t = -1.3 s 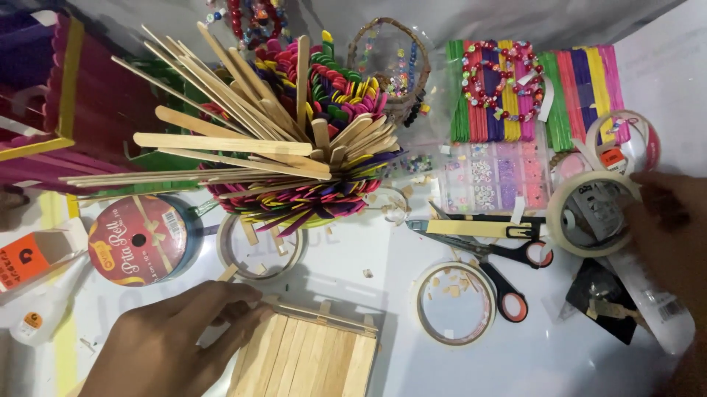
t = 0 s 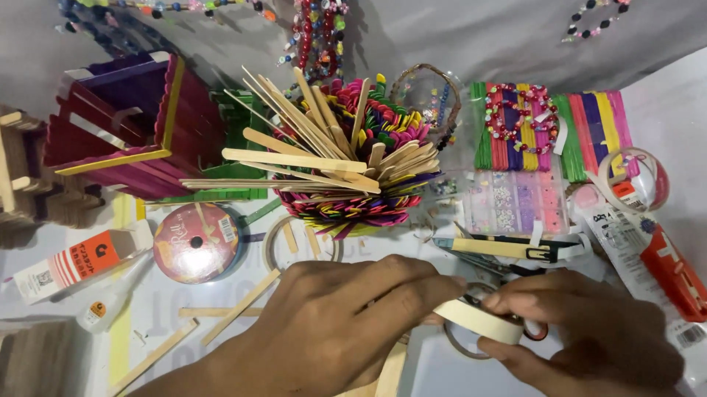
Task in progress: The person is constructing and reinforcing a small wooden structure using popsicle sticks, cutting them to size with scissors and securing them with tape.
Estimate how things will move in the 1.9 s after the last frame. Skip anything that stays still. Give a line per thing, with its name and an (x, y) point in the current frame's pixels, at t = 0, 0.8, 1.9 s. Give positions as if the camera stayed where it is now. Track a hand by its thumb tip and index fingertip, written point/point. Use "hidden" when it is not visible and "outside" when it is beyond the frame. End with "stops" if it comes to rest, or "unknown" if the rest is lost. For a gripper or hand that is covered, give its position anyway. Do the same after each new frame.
left hand: (436, 312)/(458, 288) (434, 312)/(450, 284) (427, 301)/(443, 283)
right hand: (477, 331)/(501, 302) (515, 334)/(511, 300) (498, 337)/(501, 311)

